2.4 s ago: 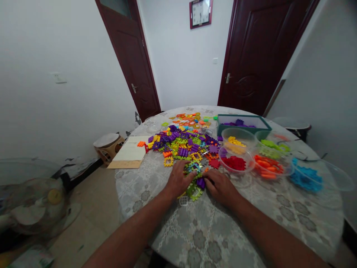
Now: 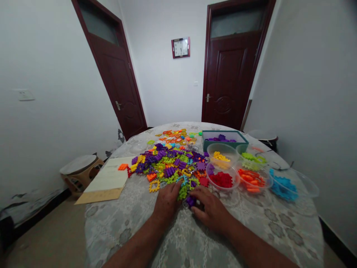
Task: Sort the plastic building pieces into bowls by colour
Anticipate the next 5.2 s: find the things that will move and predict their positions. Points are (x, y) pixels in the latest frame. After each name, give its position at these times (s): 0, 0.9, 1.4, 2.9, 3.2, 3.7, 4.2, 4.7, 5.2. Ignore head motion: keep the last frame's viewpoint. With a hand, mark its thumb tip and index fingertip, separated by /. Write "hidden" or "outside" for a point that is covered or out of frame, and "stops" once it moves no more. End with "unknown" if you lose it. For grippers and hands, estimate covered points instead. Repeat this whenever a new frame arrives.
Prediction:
purple ridged piece: (191, 201) (189, 201) (194, 193) stops
flat orange toothed piece: hidden (168, 191) hidden (178, 202) (179, 200) (182, 205) (178, 215) (180, 212) (181, 209)
small yellow ridged piece: hidden hidden hidden (177, 194) (177, 194) (180, 198) (180, 204) (180, 202) (180, 200)
blue toothed frame: (182, 179) hidden hidden hidden hidden hidden hidden (213, 173) (249, 161)
green toothed frame: (193, 183) (193, 183) (193, 183) (198, 185) (206, 179) (255, 157) hidden hidden hidden
left hand: (179, 197)/(183, 183) (163, 176)/(160, 170) unknown
right hand: (196, 209)/(189, 197) (195, 210)/(188, 200) (202, 195)/(193, 189) (204, 190)/(202, 189) (214, 182)/(212, 179) (265, 154)/(262, 149) (212, 182)/(208, 177) (217, 178)/(214, 175) (261, 166)/(260, 161)

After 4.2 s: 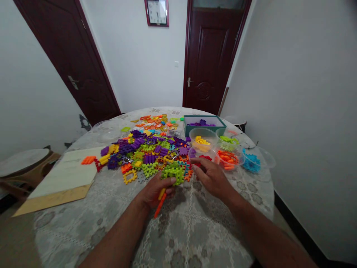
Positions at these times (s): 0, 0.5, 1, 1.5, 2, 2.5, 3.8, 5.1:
flat orange toothed piece: (160, 205) (161, 203) (162, 199) (165, 200) (167, 205) (163, 199) (170, 197) hidden
small yellow ridged piece: (162, 194) (162, 191) (162, 189) (164, 190) (166, 193) (163, 190) (166, 187) (169, 194)
blue toothed frame: hidden (193, 162) (230, 144) hidden hidden hidden hidden hidden
green toothed window piece: hidden hidden hidden (175, 169) (182, 178) (203, 163) hidden hidden
green toothed frame: hidden hidden hidden hidden hidden hidden (174, 170) (179, 181)
left hand: (177, 180)/(176, 179) (176, 176)/(173, 178) (176, 174)/(169, 178) (177, 176)/(174, 178) (180, 176)/(180, 180) (177, 170)/(176, 177) (171, 164)/(172, 174) (177, 170)/(181, 178)
right hand: (195, 167)/(190, 162) (199, 163)/(196, 159) (238, 147)/(237, 143) (225, 155)/(222, 150) (189, 178)/(188, 177) (210, 160)/(209, 159) (175, 206)/(172, 204) (184, 182)/(184, 179)

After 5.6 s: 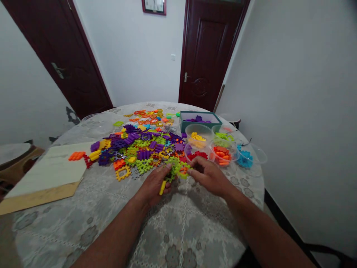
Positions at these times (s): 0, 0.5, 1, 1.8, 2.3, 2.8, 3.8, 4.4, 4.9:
small yellow ridged piece: (162, 188) (162, 190) (164, 198) (163, 189) (161, 188) (166, 192) (172, 179) (180, 176) (206, 134)
green toothed frame: (183, 170) (221, 136) hidden hidden hidden hidden hidden hidden hidden
green toothed frame: (172, 167) (173, 166) (179, 177) (224, 134) hidden hidden hidden hidden hidden
green toothed frame: hidden (171, 177) (176, 187) (172, 174) (171, 174) (176, 183) (221, 135) hidden hidden
left hand: (172, 164)/(172, 171) (177, 171)/(174, 173) (181, 180)/(183, 181) (176, 168)/(174, 173) (172, 164)/(173, 172) (173, 166)/(178, 182) (173, 183)/(176, 171) (177, 174)/(176, 170) (170, 167)/(169, 167)
right hand: (190, 171)/(192, 171) (226, 136)/(226, 134) (184, 173)/(179, 170) (220, 162)/(211, 155) (211, 165)/(205, 163) (182, 179)/(177, 173) (228, 140)/(226, 136) (179, 184)/(173, 176) (208, 144)/(207, 134)

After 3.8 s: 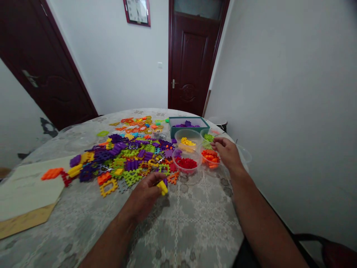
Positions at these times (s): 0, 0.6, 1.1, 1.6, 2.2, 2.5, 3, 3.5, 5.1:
small yellow ridged piece: (162, 188) (170, 185) (194, 139) hidden hidden hidden hidden hidden hidden
left hand: (164, 192)/(166, 179) (167, 183)/(166, 178) (160, 176)/(159, 176) (167, 199)/(160, 170) (161, 191)/(147, 168) (136, 176)/(111, 169) (139, 179)/(126, 173) (155, 188)/(144, 174) (138, 172)/(130, 163)
right hand: (215, 143)/(213, 140) (169, 193)/(162, 185) (196, 149)/(195, 138) (180, 181)/(169, 178) (181, 182)/(172, 179) (169, 203)/(159, 203) (170, 194)/(164, 183) (168, 194)/(163, 184) (168, 193)/(164, 187)

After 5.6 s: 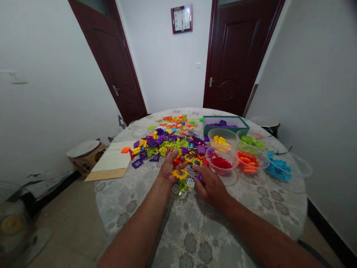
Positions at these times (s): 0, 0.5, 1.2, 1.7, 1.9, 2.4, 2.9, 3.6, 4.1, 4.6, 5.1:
yellow toothed frame: (179, 172) (194, 166) (222, 140) hidden hidden hidden hidden hidden hidden hidden hidden
green toothed window piece: (175, 153) (180, 155) (188, 156) (193, 161) (196, 163) (204, 166) (254, 138) hidden hidden hidden hidden
green toothed frame: hidden hidden hidden hidden hidden (193, 165) (196, 165) (199, 168) (215, 163) (249, 139) hidden
small yellow ridged piece: hidden hidden hidden hidden hidden hidden (195, 167) (195, 170) (198, 167) (201, 168) (203, 170)
orange ridged piece: hidden (180, 164) hidden hidden hidden (187, 164) (188, 164) (190, 165) stops
right hand: (196, 180)/(191, 169) (201, 169)/(199, 171) (227, 142)/(225, 144) (207, 159)/(205, 156) (204, 160)/(202, 160) (210, 158)/(209, 159) (263, 143)/(262, 137) (205, 171)/(200, 162) (220, 159)/(217, 155) (261, 142)/(262, 137) (204, 177)/(199, 167)

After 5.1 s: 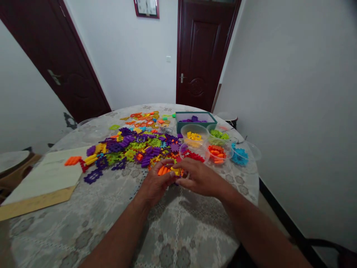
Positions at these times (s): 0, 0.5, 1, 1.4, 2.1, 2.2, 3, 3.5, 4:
small yellow ridged piece: (177, 172) (194, 156) (194, 136) hidden hidden hidden hidden hidden hidden
orange ridged piece: (163, 170) (164, 173) (163, 171) (172, 169) (226, 149) (228, 152) (214, 152) (219, 154) (219, 154)
left hand: (176, 173)/(173, 162) (171, 174)/(168, 164) (166, 181)/(170, 162) (177, 176)/(172, 155) (169, 169)/(168, 160) (169, 170)/(169, 162) (167, 172)/(170, 165) (174, 197)/(165, 169) (166, 193)/(157, 170)
right hand: (179, 180)/(173, 170) (195, 160)/(194, 156) (205, 143)/(202, 137) (178, 171)/(174, 165) (232, 148)/(226, 145) (234, 150)/(225, 148) (220, 149)/(217, 151) (194, 175)/(189, 175) (174, 192)/(167, 177)

